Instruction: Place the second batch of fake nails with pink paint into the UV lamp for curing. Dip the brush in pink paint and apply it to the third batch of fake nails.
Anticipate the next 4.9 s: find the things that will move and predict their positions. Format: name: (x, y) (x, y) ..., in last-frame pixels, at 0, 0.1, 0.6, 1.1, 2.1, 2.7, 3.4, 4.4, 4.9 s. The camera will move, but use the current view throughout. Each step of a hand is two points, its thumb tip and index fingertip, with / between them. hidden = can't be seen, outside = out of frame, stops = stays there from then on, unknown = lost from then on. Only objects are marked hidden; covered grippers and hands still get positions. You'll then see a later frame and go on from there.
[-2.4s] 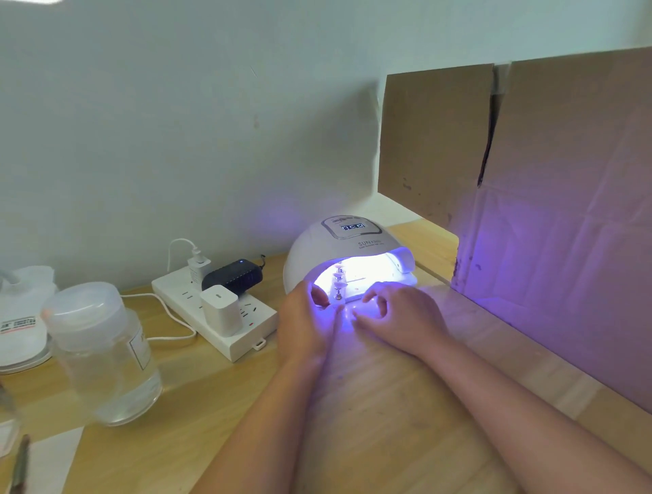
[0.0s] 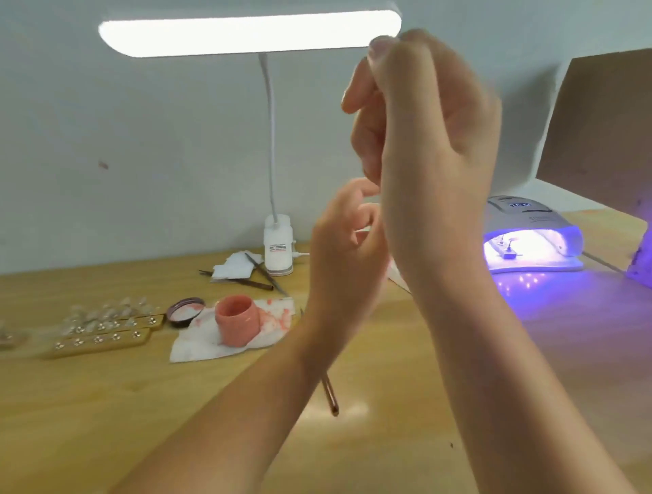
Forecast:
brown-handled nail brush: (325, 379) (325, 379) (308, 364) (281, 349) (288, 282) (285, 286) (221, 270) (276, 260) (277, 262)
wooden stand with clear fake nails: (100, 343) (100, 343) (100, 343) (87, 347) (115, 368) (225, 373) (226, 375) (216, 376) (214, 371)
fake nail on metal peg: (58, 341) (58, 341) (58, 341) (44, 345) (72, 349) (192, 363) (194, 360) stops
fake nail on metal peg: (78, 338) (78, 338) (78, 338) (66, 340) (102, 349) (214, 358) stops
left hand: (370, 201)/(395, 218) (301, 205)/(313, 205) (77, 315)/(57, 266) (56, 365)/(54, 336) (60, 393)/(95, 347) (203, 381)/(191, 365) (207, 371)/(208, 362) (209, 370)/(195, 367) (210, 371)/(198, 361)
right hand: (373, 59)/(371, 132) (300, 108)/(321, 173) (291, 336)/(303, 338) (267, 323)/(255, 320) (293, 236)/(253, 271) (248, 257)/(263, 287) (193, 273)/(236, 285) (263, 246)/(268, 274) (265, 235)/(264, 269)

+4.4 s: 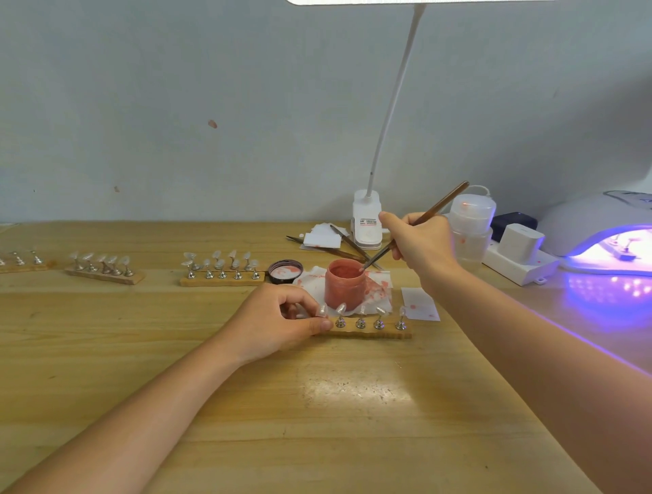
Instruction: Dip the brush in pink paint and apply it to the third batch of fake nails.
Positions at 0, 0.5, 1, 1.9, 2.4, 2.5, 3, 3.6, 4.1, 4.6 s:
brown-handled nail brush: (416, 225) (424, 225) (449, 297) (422, 343) (425, 341) (424, 341) (422, 341) (428, 342) (428, 342) (437, 332)
fake nail on metal peg: (322, 314) (323, 311) (324, 312) (330, 316) (332, 320) (333, 320) (334, 319) (333, 317) (333, 317) (325, 317)
left hand: (334, 326)/(326, 320) (334, 327)/(328, 316) (329, 321)/(331, 319) (334, 322)/(338, 316) (334, 325)/(339, 321) (333, 325)/(340, 321) (332, 324)/(340, 320) (329, 324)/(337, 319) (329, 323)/(337, 318) (334, 323)/(331, 319)
right hand: (383, 214)/(392, 241) (393, 201)/(393, 235) (424, 248)/(378, 280) (375, 298)/(350, 322) (379, 297)/(355, 323) (379, 301)/(353, 329) (369, 299)/(352, 329) (378, 298)/(354, 332) (376, 300)/(354, 335) (393, 284)/(365, 314)

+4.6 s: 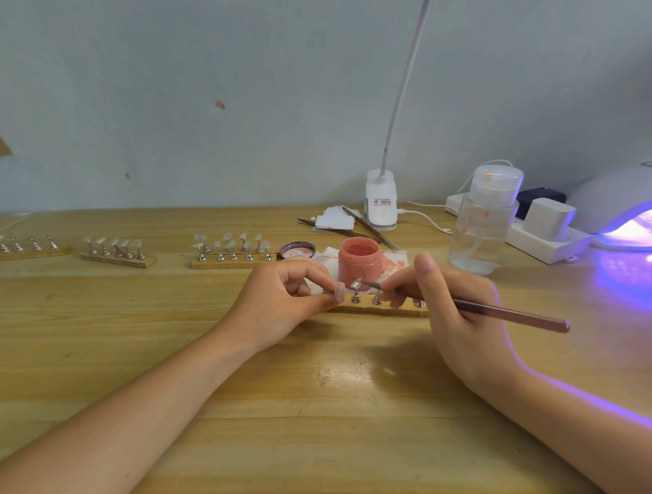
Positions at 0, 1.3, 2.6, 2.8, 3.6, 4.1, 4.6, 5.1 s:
brown-handled nail brush: (461, 305) (434, 317) (445, 317) (436, 316) (435, 311) (432, 313) (457, 311) (443, 311)
right hand: (412, 255)/(382, 288) (385, 278)/(359, 306) (380, 277)/(365, 315) (376, 275)/(361, 307) (381, 271)/(360, 303) (375, 276)/(359, 305) (394, 265)/(374, 310) (387, 272)/(365, 304)

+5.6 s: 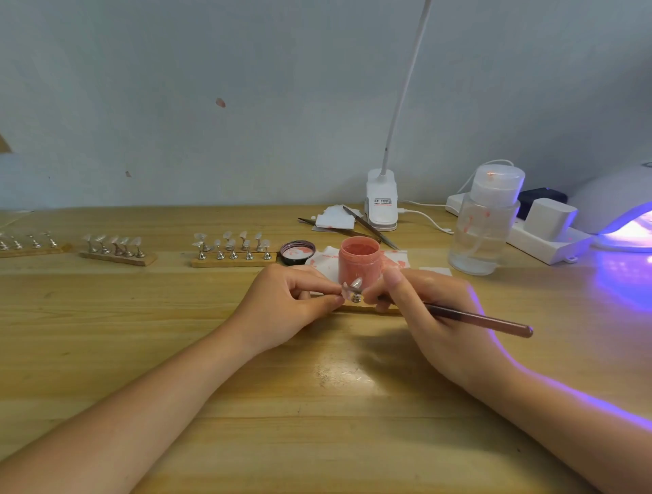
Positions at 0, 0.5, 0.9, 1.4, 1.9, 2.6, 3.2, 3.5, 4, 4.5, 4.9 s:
brown-handled nail brush: (438, 311) (439, 312) (451, 314) (451, 312) (451, 312) (444, 312) (443, 311) (441, 313) (450, 315) (440, 310) (444, 315)

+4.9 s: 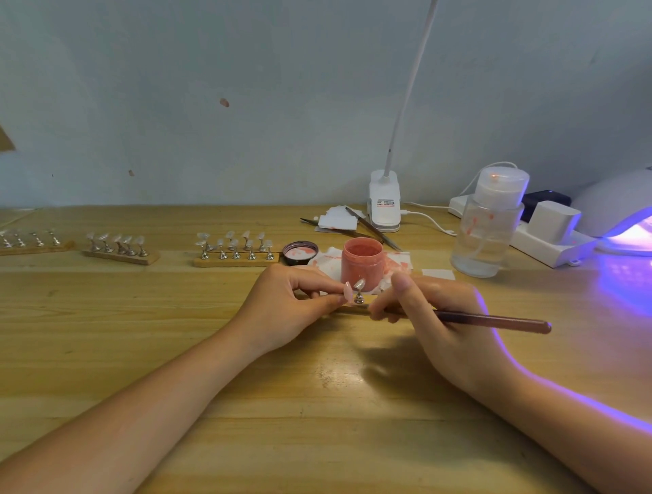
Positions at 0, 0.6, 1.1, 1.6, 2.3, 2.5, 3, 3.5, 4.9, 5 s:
brown-handled nail brush: (448, 317) (454, 315) (452, 317) (453, 316) (460, 309) (455, 310) (440, 318) (443, 315) (451, 314) (462, 322)
left hand: (348, 299)/(361, 291) (348, 299)/(358, 293) (348, 300)/(357, 294) (350, 301)/(358, 294) (348, 305)/(355, 299) (351, 300)/(348, 298) stops
right hand: (387, 274)/(369, 307) (390, 271)/(370, 308) (391, 272)/(369, 306) (389, 271)/(372, 307) (405, 261)/(381, 295) (403, 267)/(375, 292) (387, 278)/(362, 303) (382, 270)/(362, 298) (371, 284)/(408, 306) (380, 285)/(413, 308)

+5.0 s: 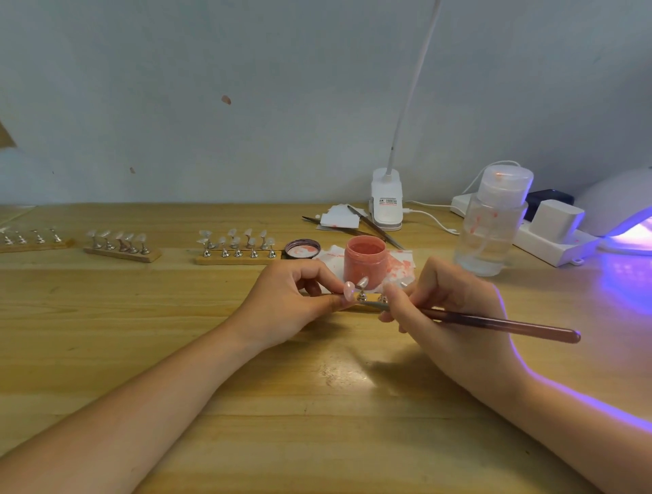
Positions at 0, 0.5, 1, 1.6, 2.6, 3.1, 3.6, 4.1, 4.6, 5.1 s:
brown-handled nail brush: (467, 320) (449, 316) (455, 318) (465, 302) (460, 305) (414, 305) (415, 313) (435, 305) (469, 188) (394, 199)
wooden stand with clear fake nails: (378, 305) (378, 305) (378, 305) (378, 305) (386, 305) (388, 307) (386, 306) (391, 309) stops
fake nail on metal peg: (348, 291) (349, 289) (348, 290) (345, 278) (346, 285) (351, 295) stops
fake nail on metal peg: (363, 289) (363, 289) (363, 289) (363, 289) (363, 290) (370, 292) (368, 293) (371, 280) (353, 263) (351, 264)
left hand: (357, 297)/(352, 296) (354, 298)/(350, 294) (353, 299)/(350, 295) (348, 288)/(351, 278) (363, 296)/(357, 273) (372, 314)/(364, 281) (376, 317)/(370, 276) (380, 287)/(371, 287) (348, 274)/(362, 266) (347, 272)/(359, 271)
right hand: (384, 283)/(417, 306) (372, 281)/(406, 298) (377, 282)/(410, 303) (417, 248)/(400, 262) (402, 248)/(393, 264) (361, 304)/(374, 286) (364, 299)/(376, 290) (367, 286)/(385, 267) (413, 161)/(388, 198) (342, 212)/(381, 228)

